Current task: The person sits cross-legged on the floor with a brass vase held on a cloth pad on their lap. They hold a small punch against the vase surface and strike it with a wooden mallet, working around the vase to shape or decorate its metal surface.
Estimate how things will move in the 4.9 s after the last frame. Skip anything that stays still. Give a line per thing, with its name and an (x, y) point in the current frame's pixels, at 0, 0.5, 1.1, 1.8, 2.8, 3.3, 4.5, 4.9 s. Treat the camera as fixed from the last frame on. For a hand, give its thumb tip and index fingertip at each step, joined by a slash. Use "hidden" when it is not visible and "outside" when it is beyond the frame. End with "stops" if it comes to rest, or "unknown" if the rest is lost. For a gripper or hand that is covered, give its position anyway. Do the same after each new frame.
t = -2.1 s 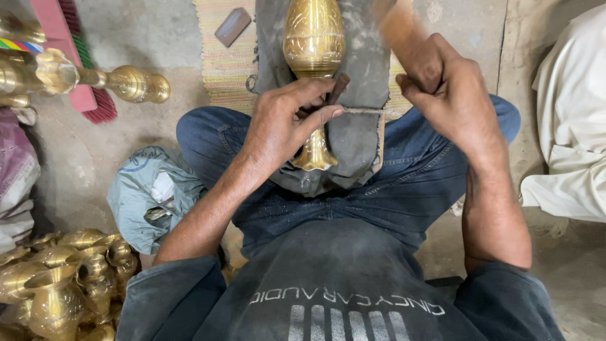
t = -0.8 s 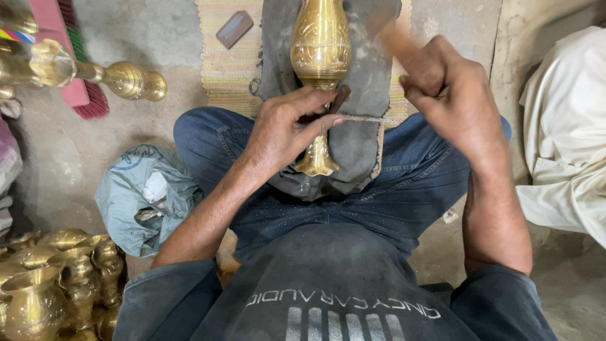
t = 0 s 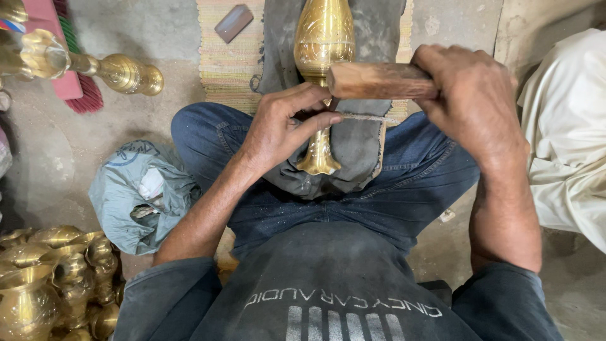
wooden mallet stick: (390, 81) (398, 62) (393, 75) (391, 70) (363, 113) (325, 150) (384, 63) (419, 37)
small metal punch: (333, 104) (333, 99) (329, 105) (325, 102) (277, 92) (247, 99) (334, 73) (339, 70)
engraved brass vase: (323, 66) (325, 70) (327, 70) (331, 69) (335, 72) (330, 42) (308, 47) (310, 45)
left hand: (337, 123)/(337, 103) (332, 125)/(336, 97) (332, 124)/(334, 105) (328, 126)/(330, 101) (294, 106)/(288, 102) (255, 100)/(248, 82) (332, 95)/(328, 73) (337, 95)/(336, 69)
right hand: (412, 91)/(426, 71) (409, 87)/(431, 70) (415, 83)/(428, 61) (419, 90)/(431, 64) (385, 102)/(399, 94) (356, 152)/(347, 131) (389, 97)/(401, 64) (398, 73)/(421, 57)

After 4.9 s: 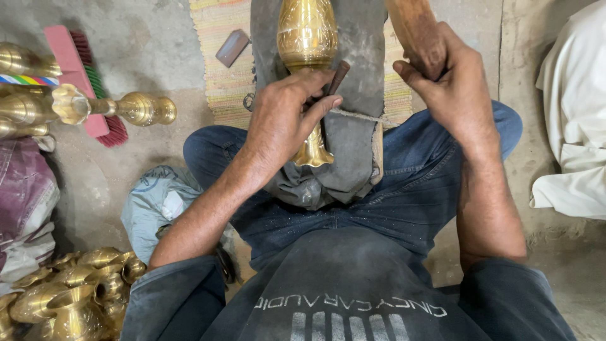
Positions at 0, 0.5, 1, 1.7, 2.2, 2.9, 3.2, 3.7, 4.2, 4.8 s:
wooden mallet stick: (417, 33) (422, 36) (399, 55) (412, 33) (385, 40) (391, 55) (399, 35) (402, 27) (389, 53) (373, 71)
small metal punch: (336, 79) (338, 79) (339, 79) (337, 82) (335, 83) (334, 90) (333, 83) (334, 84) (330, 94) (332, 106)
engraved brass vase: (308, 57) (311, 58) (313, 57) (317, 59) (319, 60) (322, 63) (326, 61) (333, 61) (332, 66) (310, 71)
left hand: (337, 103)/(333, 77) (338, 102)/(332, 75) (340, 104)/(333, 76) (338, 107)/(332, 81) (337, 107)/(332, 82) (337, 111)/(334, 86) (337, 110)/(336, 77) (337, 113)/(338, 83) (334, 114)/(332, 97) (335, 129)/(326, 104)
right hand: (399, 72)/(422, 53) (404, 63)/(435, 51) (409, 77)/(426, 56) (403, 69)/(425, 46) (410, 71)/(421, 41) (415, 63)/(425, 35) (409, 61)/(425, 29) (424, 59)/(430, 37) (413, 64)/(425, 34) (392, 94)/(398, 67)

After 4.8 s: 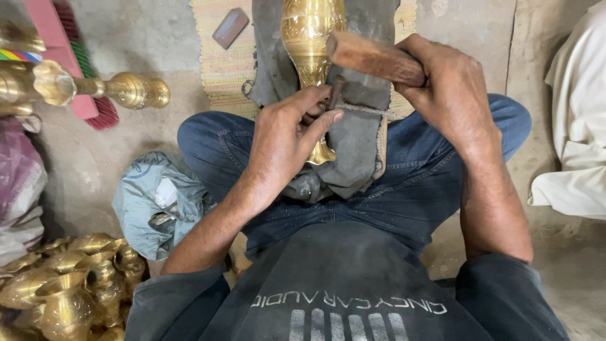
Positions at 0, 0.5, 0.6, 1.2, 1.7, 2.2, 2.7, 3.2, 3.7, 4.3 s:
wooden mallet stick: (379, 60) (397, 40) (374, 75) (376, 67) (375, 78) (386, 70) (396, 43) (382, 77) (390, 61) (381, 76)
small metal punch: (334, 95) (333, 98) (333, 100) (333, 101) (334, 104) (335, 101) (335, 102) (333, 106) stops
engraved brass vase: (312, 57) (309, 59) (309, 59) (311, 61) (314, 61) (316, 64) (318, 65) (320, 65) (324, 66) (327, 64)
left hand: (336, 120)/(328, 93) (336, 120)/(331, 98) (336, 121)/(329, 100) (336, 122)/(328, 98) (334, 126)/(326, 104) (339, 121)/(334, 95) (335, 126)/(333, 102) (333, 129)/(331, 105) (335, 129)/(334, 106) (335, 131)/(336, 107)
right hand: (397, 84)/(404, 56) (395, 85)/(406, 63) (396, 88)/(404, 63) (392, 91)/(402, 69) (397, 95)/(400, 72) (397, 92)/(411, 72) (402, 97)/(404, 75) (408, 91)/(411, 60) (399, 83)/(419, 60) (408, 90)/(408, 58)

